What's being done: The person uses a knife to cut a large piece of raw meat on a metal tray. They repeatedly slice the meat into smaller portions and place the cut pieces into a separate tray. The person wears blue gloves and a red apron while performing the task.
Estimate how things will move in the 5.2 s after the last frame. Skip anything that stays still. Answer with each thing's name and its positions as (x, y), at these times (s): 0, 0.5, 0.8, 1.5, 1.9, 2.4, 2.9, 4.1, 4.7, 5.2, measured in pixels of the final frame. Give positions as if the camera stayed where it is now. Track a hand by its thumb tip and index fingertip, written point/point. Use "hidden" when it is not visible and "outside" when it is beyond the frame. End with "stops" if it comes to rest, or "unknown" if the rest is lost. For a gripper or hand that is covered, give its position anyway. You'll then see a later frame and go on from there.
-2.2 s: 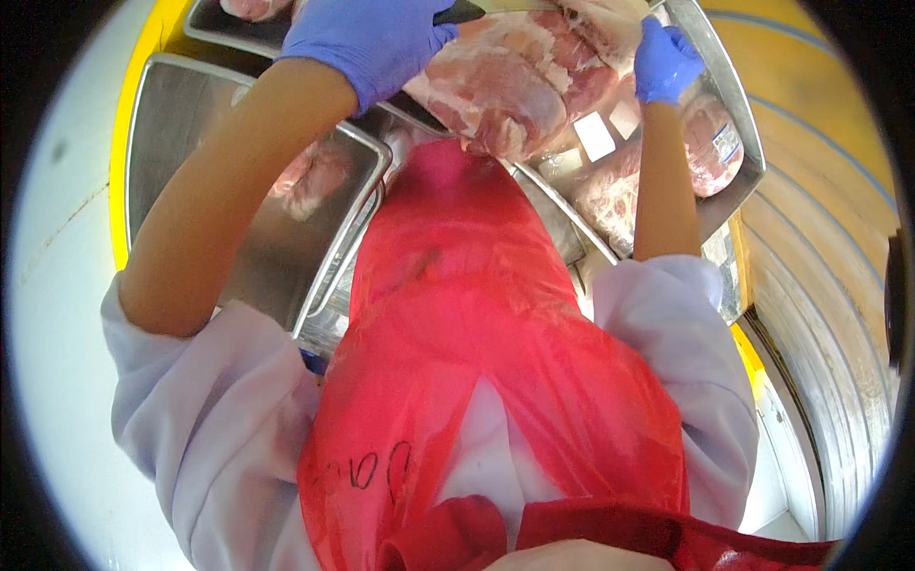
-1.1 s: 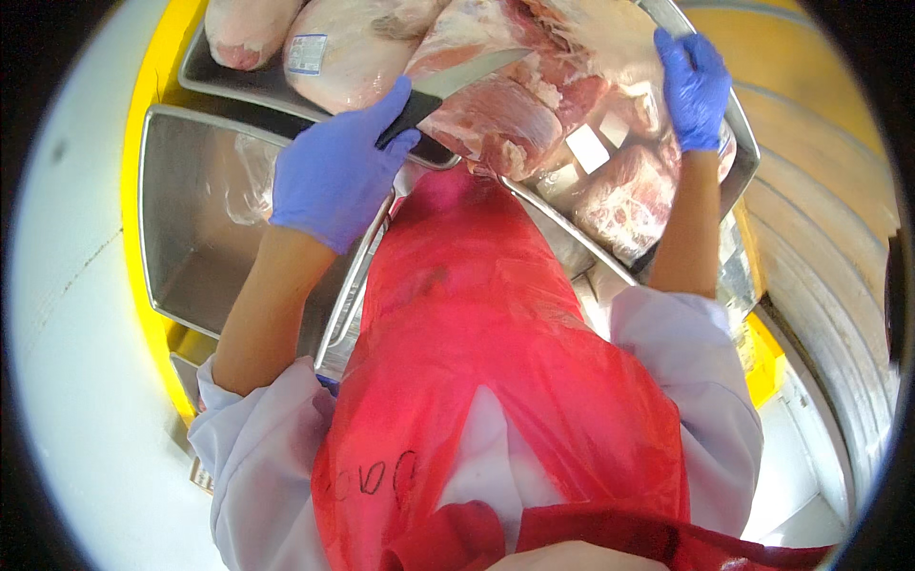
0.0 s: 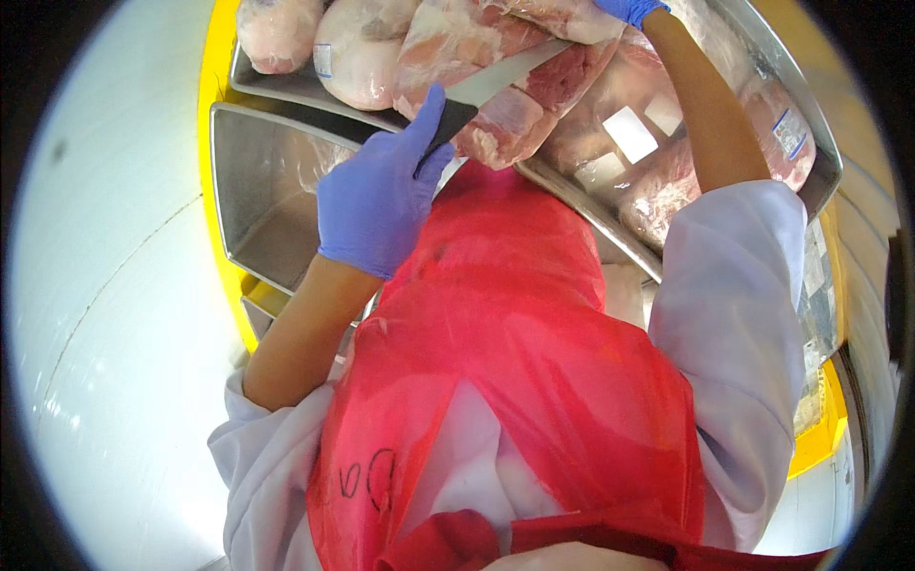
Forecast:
black-handled butcher knife: (475, 91) (485, 94) (459, 93) (467, 76) (473, 91) (462, 101) (446, 99) (428, 81) (431, 36) (450, 76)
loose clear plastic wrap: (572, 17) (565, 19) (561, 8) (552, 10) (568, 10) (602, 37) (630, 32) (618, 26) (578, 24) (587, 33)
left hand: (443, 158)/(441, 90) (457, 155)/(454, 101) (419, 160)/(423, 95) (422, 128)/(425, 71) (439, 146)/(431, 95) (430, 166)/(417, 111) (410, 161)/(399, 109) (399, 136)/(390, 88) (385, 79)/(403, 27) (420, 136)/(410, 81)
right hand: outside outside outside outside outside (578, 14)/(570, 14) (674, 42)/(668, 51) outside/(622, 16) outside outside/(590, 4)

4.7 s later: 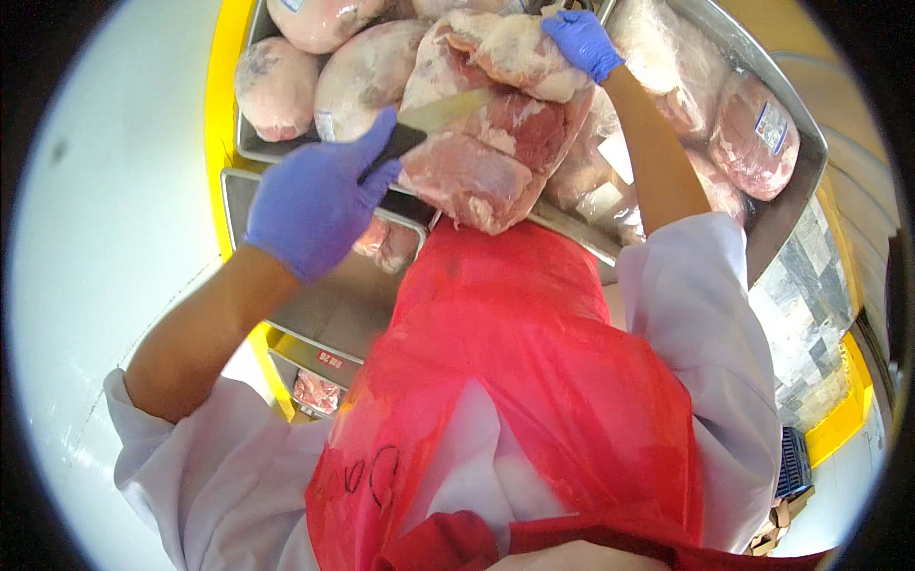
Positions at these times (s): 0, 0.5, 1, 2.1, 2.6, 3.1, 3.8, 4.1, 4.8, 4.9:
black-handled butcher knife: (423, 120) (446, 143) (456, 120) (433, 179) (472, 152) (488, 154) (402, 173) (402, 172) (402, 158) (406, 156)
loose clear plastic wrap: (558, 60) (568, 64) (580, 67) (612, 63) (596, 67) (617, 112) (599, 84) (606, 90) (619, 103) (619, 103)
left hand: (389, 168)/(397, 113) (427, 203)/(410, 154) (433, 173)/(423, 130) (406, 240)/(392, 192) (445, 210)/(436, 159) (471, 213)/(455, 166) (380, 237)/(362, 199) (386, 229)/(367, 190) (382, 217)/(366, 178) (381, 219)/(366, 179)
right hand: (541, 26)/(548, 32) (560, 30)/(566, 34) (575, 24)/(580, 27) (646, 69)/(632, 68) (644, 76)/(626, 79) (676, 160)/(658, 164) (524, 85)/(546, 20) (526, 70)/(532, 31) (575, 50)/(594, 25) (571, 72)/(590, 46)

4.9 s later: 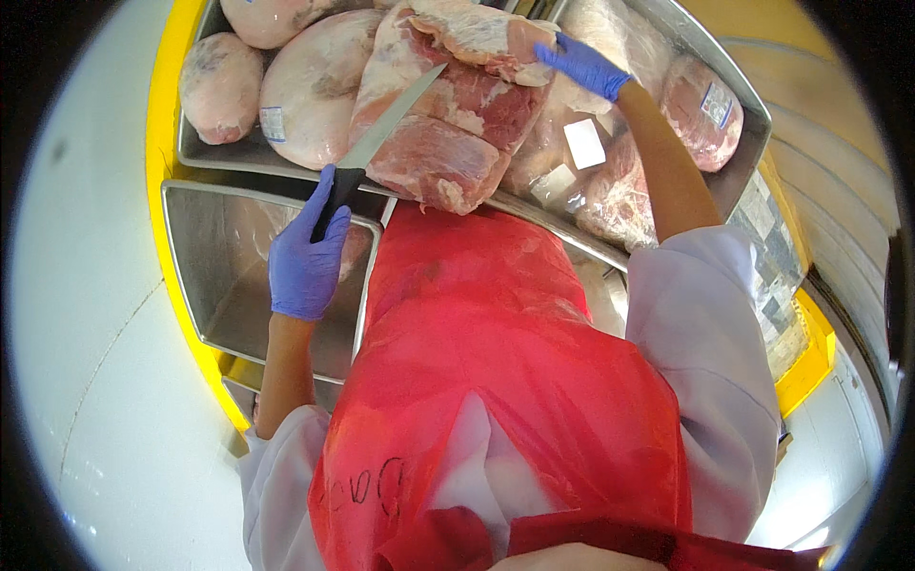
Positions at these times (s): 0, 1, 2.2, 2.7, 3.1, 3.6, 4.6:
black-handled butcher knife: (369, 143) (372, 170) (396, 131) (418, 110) (422, 109) (414, 45) (382, 95)
large cut of raw meat: (453, 101) (433, 100) (440, 108) (436, 98) (440, 91) (442, 95) (450, 110)
loose clear plastic wrap: (579, 91) (552, 100) (568, 111) stops
left hand: (344, 211)/(326, 170) (351, 247)/(332, 207) (352, 198)/(345, 147) (382, 167)/(385, 115) (394, 160)/(391, 119) (342, 44)/(348, 37) (319, 145)/(326, 104)
right hand: (527, 59)/(542, 35) (511, 70)/(510, 58) (485, 137)/(495, 148) (483, 132)/(502, 148) (490, 128)/(505, 141) (494, 129)/(513, 136) (534, 58)/(545, 54)

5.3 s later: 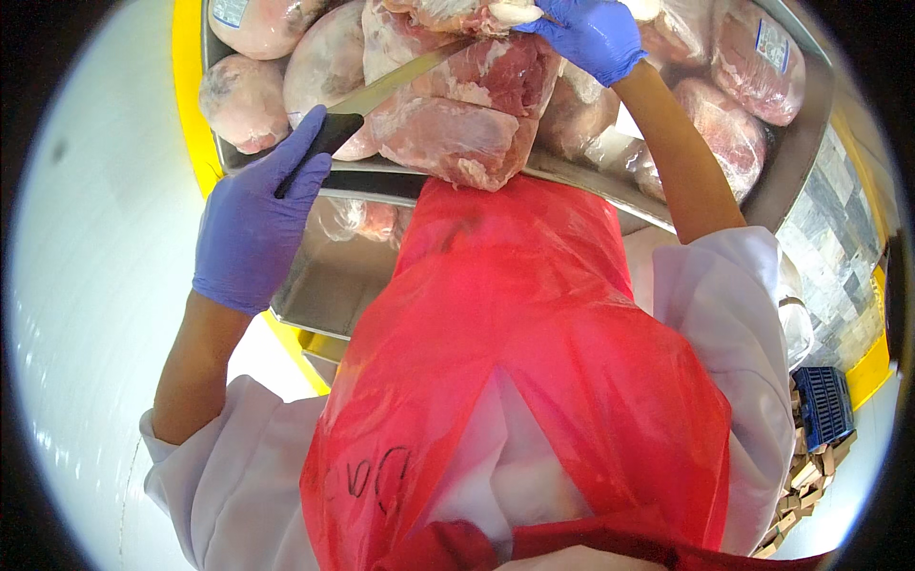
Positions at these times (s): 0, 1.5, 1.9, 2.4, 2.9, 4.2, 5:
black-handled butcher knife: (366, 98) (329, 111) (336, 87) (376, 96) (393, 94) (361, 78) (365, 87)
large cut of raw meat: (460, 80) (462, 75) (463, 76) (468, 77) (473, 71) (472, 76) (481, 76)
left hand: (323, 160)/(318, 118) (295, 171)/(288, 129) (297, 139)/(297, 96) (364, 156)/(348, 112) (389, 141)/(366, 107) (350, 125)/(334, 89) (353, 136)/(339, 101)
right hand: (528, 22)/(548, 17) (516, 24)/(540, 27) (522, 24)/(540, 16) (533, 31)/(547, 26) (548, 17)/(563, 17) (556, 24)/(566, 22) (571, 22)/(576, 27)

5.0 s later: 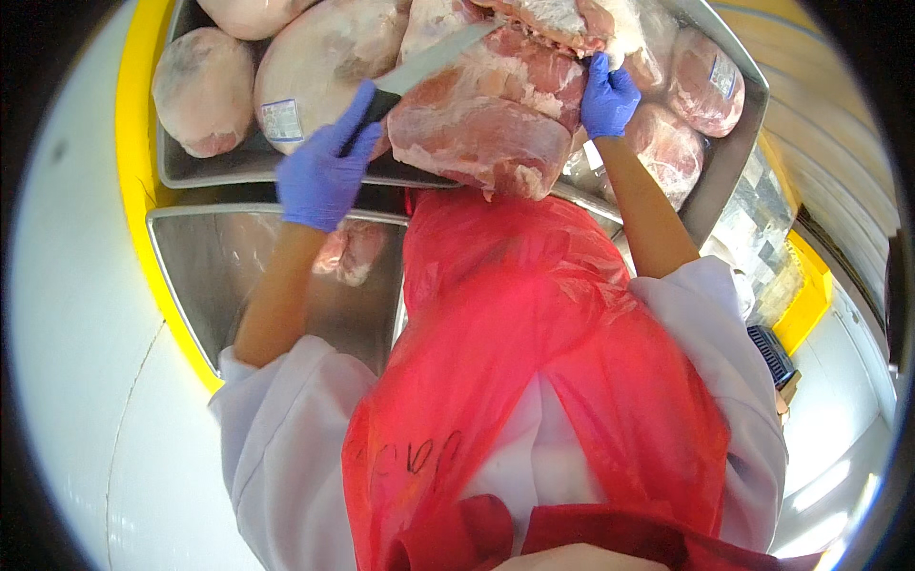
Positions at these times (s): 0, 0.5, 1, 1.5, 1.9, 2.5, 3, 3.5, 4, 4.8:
black-handled butcher knife: (406, 76) (414, 57) (433, 73) (436, 101) (388, 126) (402, 113) (403, 204) (415, 184) (418, 163) (449, 230)
loose clear plastic wrap: (623, 34) (623, 34) (623, 34) (608, 79) (624, 95) (674, 109) (616, 90) (577, 102) (587, 109) (629, 165)
left hand: (378, 131)/(366, 87) (383, 105)/(381, 58) (412, 118)/(401, 76) (422, 158)/(400, 122) (391, 183)/(367, 156) (392, 181)/(374, 146) (409, 270)/(383, 247) (426, 251)/(398, 224) (429, 231)/(404, 200) (457, 284)/(434, 262)
right hand: (594, 55)/(589, 58) (592, 56)/(586, 59) (592, 60)/(591, 62) (604, 81)/(604, 89) (687, 28)/(683, 37) (741, 94)/(749, 87) (536, 51)/(537, 19) (554, 90)/(551, 85) (569, 130)/(584, 86) (642, 209)/(640, 187)

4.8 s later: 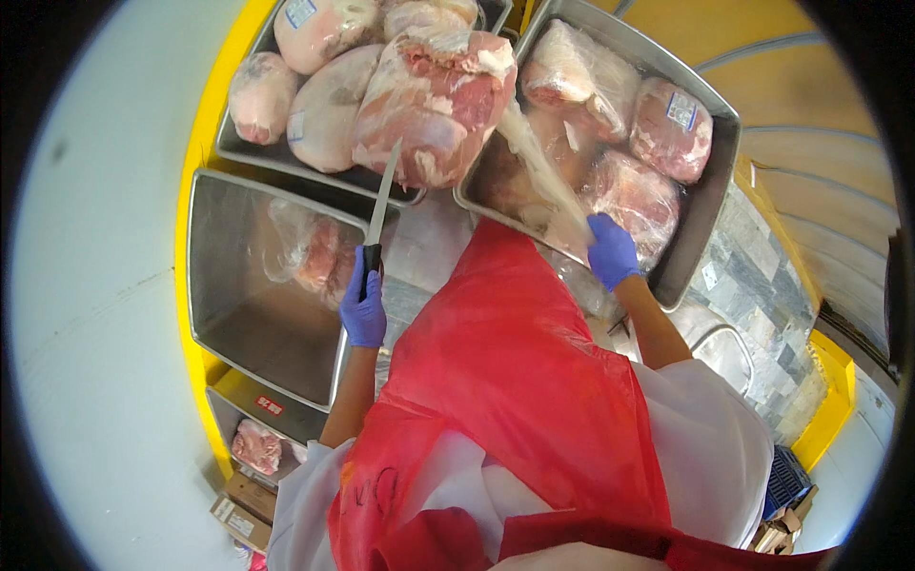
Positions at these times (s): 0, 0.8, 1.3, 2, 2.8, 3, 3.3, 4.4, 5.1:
black-handled butcher knife: (377, 221) (429, 235) (457, 186) (379, 149) (354, 61) (370, 69) (393, 66) hidden (357, 72)
large cut of raw meat: (433, 107) (433, 107) (433, 107) (433, 107) (431, 124) stops
loose clear plastic wrap: (546, 171) (770, 415) (635, 409) hidden hidden hidden hidden hidden hidden
left hand: (375, 273)/(360, 247) (411, 280)/(407, 252) (445, 214)/(438, 189) (365, 197)/(347, 173) (310, 78)/(326, 55) (323, 84)/(337, 63) (356, 76)/(357, 60) (338, 34)/(335, 34) (312, 88)/(315, 76)
right hand: (590, 241)/(587, 219) (776, 452)/(793, 439) (670, 428)/(670, 422) (583, 105)/(585, 81) (487, 45)/(486, 38) (482, 45)/(482, 35) (481, 42)/(479, 33) (481, 74)/(490, 40) (474, 38)/(483, 29)

